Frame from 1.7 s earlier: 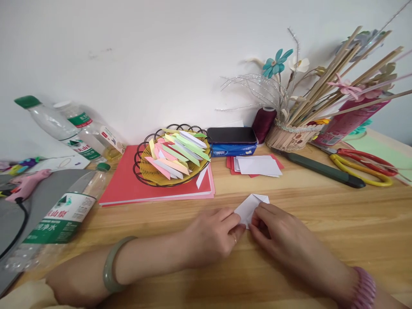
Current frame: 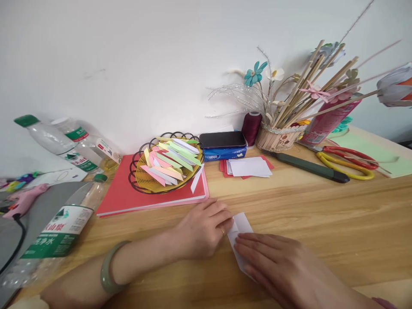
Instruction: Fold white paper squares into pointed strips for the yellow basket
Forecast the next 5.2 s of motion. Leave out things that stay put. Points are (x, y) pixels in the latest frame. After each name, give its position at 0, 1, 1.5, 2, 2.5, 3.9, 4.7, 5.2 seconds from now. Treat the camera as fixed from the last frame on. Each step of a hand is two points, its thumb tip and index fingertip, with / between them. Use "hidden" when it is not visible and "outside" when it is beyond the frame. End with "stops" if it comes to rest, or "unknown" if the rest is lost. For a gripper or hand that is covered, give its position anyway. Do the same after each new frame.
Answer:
left hand: (231, 226)/(230, 226) (232, 224)/(225, 216) (231, 221)/(223, 218) (231, 221)/(225, 218) (231, 220)/(227, 223) (230, 221)/(231, 211) (230, 222)/(236, 217) (230, 220)/(230, 212)
right hand: (250, 260)/(235, 259) (249, 225)/(238, 224) (250, 229)/(240, 226) (252, 231)/(240, 224) (251, 230)/(240, 225) (251, 231)/(243, 232) (257, 226)/(240, 223) (255, 233)/(241, 227)

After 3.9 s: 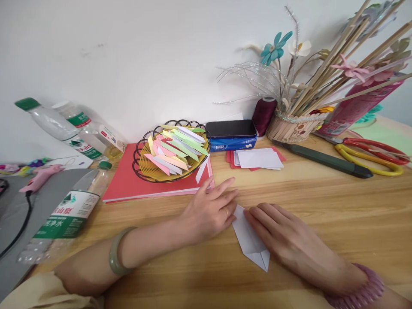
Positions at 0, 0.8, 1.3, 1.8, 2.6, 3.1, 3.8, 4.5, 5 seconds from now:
white paper square: (250, 239) (252, 239) (251, 238) (248, 214) (246, 204) (250, 204) stops
left hand: (237, 214)/(238, 204) (237, 215)/(243, 210) (237, 212)/(237, 205) (241, 227)/(239, 224) (230, 211)/(231, 213) (238, 214)/(235, 213) (233, 204)/(235, 214) (236, 211)/(235, 213) (235, 212)/(236, 214)
right hand: (260, 225)/(250, 225) (266, 220)/(248, 216) (264, 227)/(248, 219) (267, 223)/(266, 227) (264, 209)/(264, 217) (268, 208)/(267, 217) (270, 210)/(268, 214) (268, 208)/(267, 213) (268, 206)/(270, 215)

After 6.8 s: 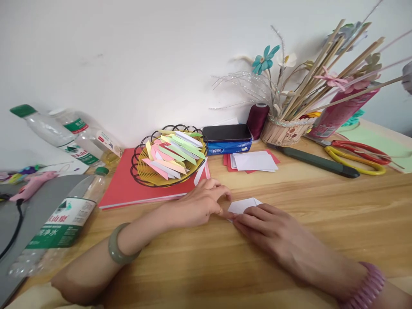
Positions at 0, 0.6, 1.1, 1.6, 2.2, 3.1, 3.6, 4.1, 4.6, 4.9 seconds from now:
white paper square: (243, 207) (240, 208) (248, 211) (252, 213) (248, 246) (250, 221) (249, 216) stops
left hand: (213, 206)/(230, 221) (215, 206)/(236, 220) (219, 208)/(238, 220) (239, 233)/(237, 213) (246, 233)/(239, 232) (242, 227)/(238, 220) (240, 218)/(237, 219) (241, 225)/(235, 220) (236, 215)/(234, 219) (237, 214)/(234, 219)
right hand: (245, 238)/(235, 233) (257, 230)/(239, 225) (290, 231)/(267, 218) (295, 252)/(267, 231) (270, 233)/(246, 220) (264, 236)/(258, 221) (269, 226)/(260, 224) (267, 220)/(264, 226) (265, 216)/(267, 223) (269, 215)/(269, 223)

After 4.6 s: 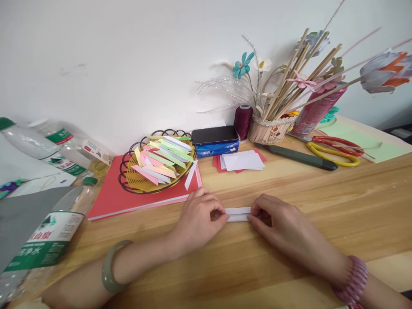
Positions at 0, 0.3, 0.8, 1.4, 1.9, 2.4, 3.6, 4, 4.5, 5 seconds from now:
white paper square: (238, 214) (238, 214) (237, 214) (237, 212) (237, 212) (236, 212) (242, 218) (242, 214) (243, 215) (242, 224)
left hand: (226, 214)/(224, 219) (227, 214)/(224, 219) (225, 215)/(223, 219) (224, 220)/(233, 212) (224, 223)/(230, 219) (221, 222)/(230, 218) (236, 233)/(242, 231) (229, 231)/(242, 227) (227, 230)/(243, 228) (239, 226)/(245, 214)
right hand: (253, 214)/(256, 220) (257, 212)/(257, 220) (256, 211)/(258, 219) (247, 245)/(234, 219) (254, 245)/(236, 219) (254, 246)/(237, 218) (262, 237)/(248, 216) (269, 240)/(250, 218) (270, 239)/(251, 220) (267, 238)/(248, 215)

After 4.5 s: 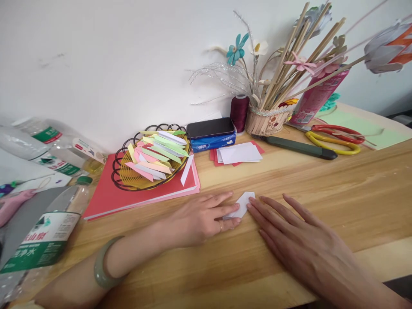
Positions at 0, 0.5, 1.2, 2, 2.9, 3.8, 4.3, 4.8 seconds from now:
white paper square: (240, 208) (240, 217) (240, 217) (240, 217) (240, 218) (244, 219) (245, 219) (252, 218)
left hand: (225, 223)/(241, 221) (236, 219)/(242, 207) (239, 226)/(242, 203) (231, 230)/(245, 229) (247, 265)/(237, 234) (233, 217)/(229, 220) (228, 214)/(229, 214) (241, 223)/(246, 213)
right hand: (268, 231)/(248, 212) (265, 230)/(245, 207) (265, 231)/(246, 212) (265, 227)/(245, 204) (260, 227)/(243, 207) (255, 210)/(260, 219) (258, 209)/(259, 217) (281, 232)/(255, 216)

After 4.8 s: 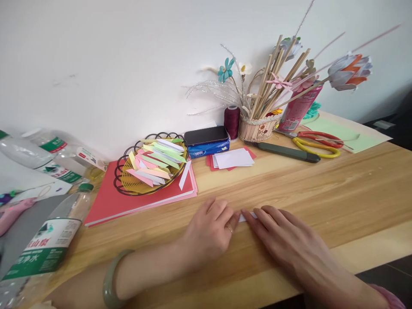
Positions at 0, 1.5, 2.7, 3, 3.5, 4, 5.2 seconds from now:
white paper square: (243, 216) (222, 213) (228, 208) (226, 201) (168, 144) stops
white paper square: (234, 159) (234, 159) (234, 159) (234, 159) (234, 159) (233, 159) (238, 207)
left hand: (235, 223)/(239, 214) (217, 225)/(214, 218) (218, 203)/(221, 205) (200, 192)/(205, 192) (103, 131)/(109, 121) (215, 212)/(220, 211) (219, 212)/(225, 215)
right hand: (270, 229)/(248, 216) (232, 215)/(231, 218) (238, 214)/(249, 231) (246, 210)/(253, 228) (249, 170)/(244, 170) (245, 168)/(239, 170) (254, 205)/(254, 207)

